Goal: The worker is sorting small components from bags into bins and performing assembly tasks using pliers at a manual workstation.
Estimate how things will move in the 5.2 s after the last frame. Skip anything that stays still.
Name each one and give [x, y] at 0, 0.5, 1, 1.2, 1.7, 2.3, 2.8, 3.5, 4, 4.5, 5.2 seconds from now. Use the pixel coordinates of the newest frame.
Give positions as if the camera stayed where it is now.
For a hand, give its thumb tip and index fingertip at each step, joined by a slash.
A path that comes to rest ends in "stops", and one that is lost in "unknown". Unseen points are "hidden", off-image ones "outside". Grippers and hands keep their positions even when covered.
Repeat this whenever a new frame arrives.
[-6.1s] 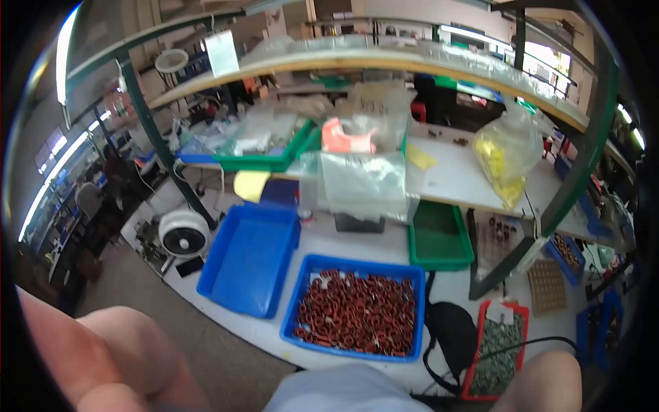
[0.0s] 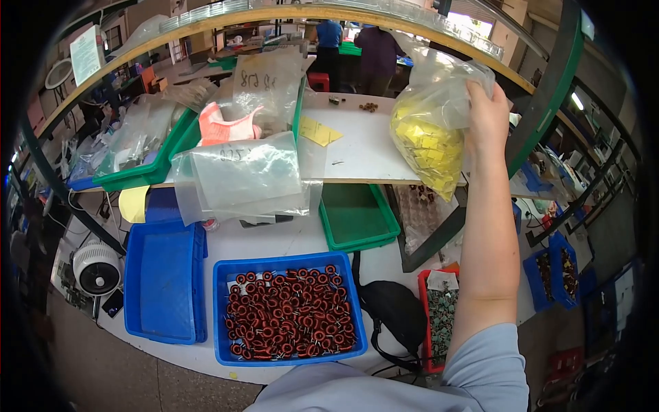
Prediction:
clear plastic bag of yellow pieces: [437, 124] [428, 124] [479, 174] [503, 247] [414, 349] [412, 311] [386, 295] stops
red tray of green components: [440, 317] [440, 317] [440, 317] [440, 317] [440, 317] [440, 317] [440, 317] [440, 317] [440, 317] [440, 317] [474, 300]
right hand: [479, 85]/[480, 81] [433, 92]/[455, 94] [532, 151]/[540, 147] [563, 235]/[568, 220] [452, 332]/[456, 319] [454, 287]/[452, 282] [407, 303]/[418, 291] [410, 311]/[423, 292] [410, 304]/[420, 287] [422, 312]/[429, 296] [440, 328]/[445, 315]

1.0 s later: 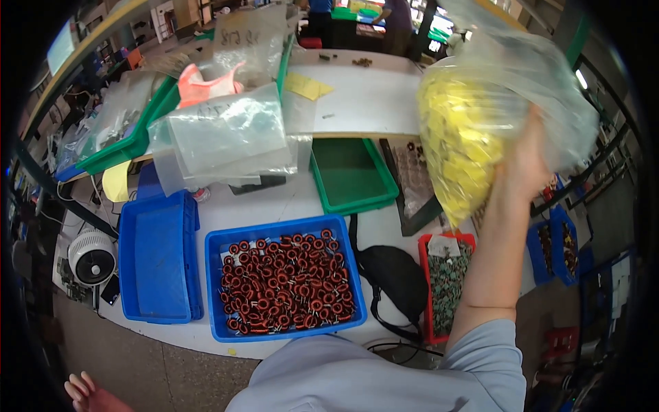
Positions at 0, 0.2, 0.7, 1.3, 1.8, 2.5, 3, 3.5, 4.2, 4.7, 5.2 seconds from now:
clear plastic bag of yellow pieces: [484, 126] [513, 211] [414, 318] [411, 276] [383, 259] stops
red tray of green components: [444, 285] [444, 285] [444, 285] [444, 285] [444, 285] [444, 285] [444, 285] [444, 285] [477, 267] [483, 258] [476, 265]
right hand: [541, 107]/[549, 105] [574, 203]/[578, 187] [453, 300]/[457, 286] [454, 251]/[451, 246] [405, 269]/[416, 256] [408, 277]/[421, 256] [408, 269]/[417, 251] [421, 277]/[427, 260] [439, 294]/[445, 280] [454, 268]/[462, 255] [420, 270]/[424, 262]

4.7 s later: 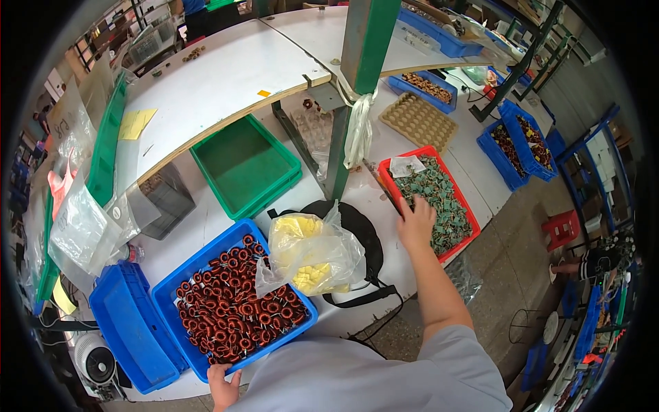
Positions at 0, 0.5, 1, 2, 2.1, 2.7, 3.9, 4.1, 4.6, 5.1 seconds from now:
clear plastic bag of yellow pieces: [311, 252] [313, 254] [333, 251] [298, 285] [298, 287] [296, 278] [321, 252] [309, 252] [291, 312] [330, 282]
red tray of green components: [429, 203] [407, 199] stops
left hand: [247, 374]/[238, 367] [250, 373]/[240, 368] [251, 372]/[241, 366] [256, 368]/[245, 364] [255, 367]/[244, 363] [252, 365]/[242, 360] [280, 250]/[277, 240] [274, 235]/[271, 229] [325, 329]/[329, 322] [360, 303]/[333, 271]
right hand: [407, 219]/[409, 202] [366, 238]/[368, 227] [401, 234]/[402, 232] [369, 241]/[371, 230] [363, 237]/[365, 229] [327, 297]/[322, 273] [360, 244]/[356, 238] [368, 229]/[359, 225] [428, 205]/[415, 214] [373, 230]/[355, 243]

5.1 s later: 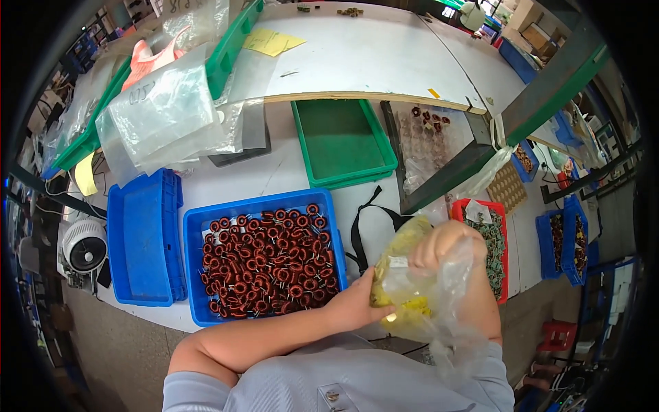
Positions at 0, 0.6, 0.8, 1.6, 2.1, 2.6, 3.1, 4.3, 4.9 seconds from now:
clear plastic bag of yellow pieces: [422, 286] [387, 247] [393, 249] [423, 197] [402, 187] [376, 194] [416, 211] [386, 239] [373, 240]
black pouch with strap: [404, 224] [404, 224] [404, 224] [404, 224] [404, 224] [404, 224] [465, 256] [439, 257] [439, 257]
small dark metal pliers: hidden hidden hidden hidden hidden [375, 272] [514, 259] hidden [366, 290]
left hand: [399, 313]/[385, 273] [394, 243]/[381, 208] [408, 234]/[402, 212] [436, 167]/[435, 172] [410, 157]/[404, 145] [381, 158]/[376, 148] [427, 181]/[428, 176] [362, 250]/[357, 245] [348, 263]/[345, 264]
right hand: [465, 255]/[451, 260] [406, 212]/[393, 196] [435, 226]/[440, 205] [351, 273]/[354, 254] [357, 261]/[362, 249] [380, 275]/[384, 278] [504, 267]/[501, 260] [418, 275]/[424, 257] [381, 295]/[377, 277]

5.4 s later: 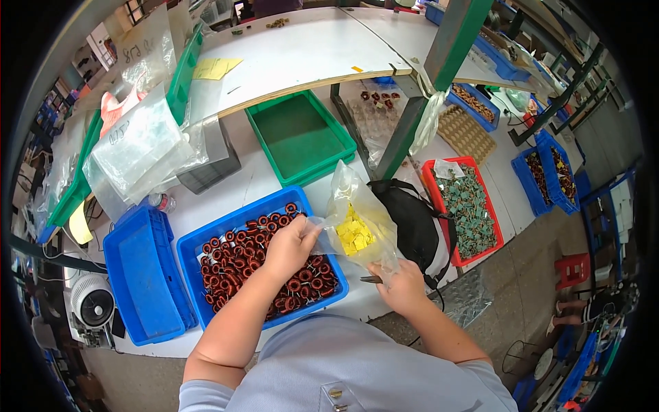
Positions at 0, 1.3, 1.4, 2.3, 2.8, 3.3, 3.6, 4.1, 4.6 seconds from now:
clear plastic bag of yellow pieces: [357, 225] [359, 225] [362, 225] [365, 206] [362, 219] [365, 214] [366, 225] [360, 222] [362, 220]
small dark metal pliers: [373, 279] [395, 272] [400, 271] [396, 228] [457, 215] [419, 261] [384, 257] [383, 260] [345, 259]
left hand: [325, 231]/[317, 236] [309, 217]/[302, 213] [316, 216]/[313, 207] [373, 217]/[374, 197] [306, 200]/[296, 203] [330, 229]/[334, 214] [319, 236]/[323, 223] [326, 223]/[328, 204] [334, 227]/[323, 212]
right hand: [389, 281]/[381, 266] [405, 277]/[399, 263] [403, 277]/[398, 260] [394, 227]/[398, 226] [444, 219]/[445, 224] [416, 247]/[417, 226] [395, 265]/[396, 250] [388, 266]/[389, 252] [358, 258]/[356, 240]

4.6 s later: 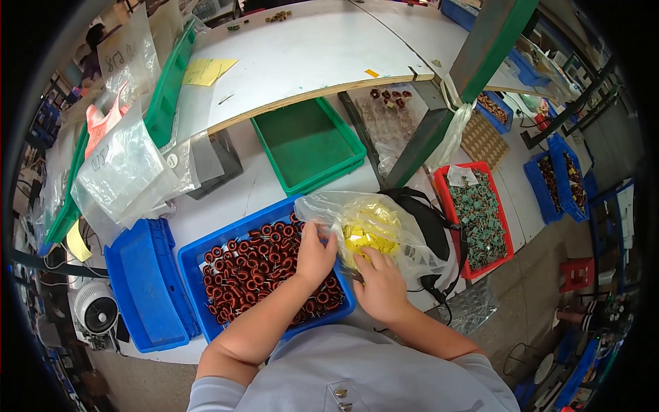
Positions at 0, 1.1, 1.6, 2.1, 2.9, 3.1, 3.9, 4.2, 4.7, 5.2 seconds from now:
clear plastic bag of yellow pieces: [373, 233] [373, 240] [375, 242] [371, 238] [387, 235] [375, 239] [374, 236] [373, 236] [371, 239] [368, 248]
small dark metal pliers: [354, 275] [357, 291] [364, 301] [385, 302] [399, 296] [377, 308] [409, 274] [405, 270] [382, 266] [367, 284]
left hand: [342, 238]/[331, 222] [340, 222]/[343, 217] [340, 218]/[332, 210] [340, 216]/[326, 205] [355, 228]/[350, 213] [340, 225]/[339, 209] [361, 275]/[362, 266] [382, 270]/[386, 261] [301, 282]/[301, 271] [247, 360]/[237, 355]
right hand: [367, 274]/[366, 256] [371, 288]/[361, 273] [380, 296]/[369, 283] [392, 300]/[385, 291] [404, 296]/[400, 288] [394, 305]/[388, 298] [401, 283]/[393, 278] [400, 276]/[396, 269] [385, 270]/[393, 251] [374, 299]/[368, 282]

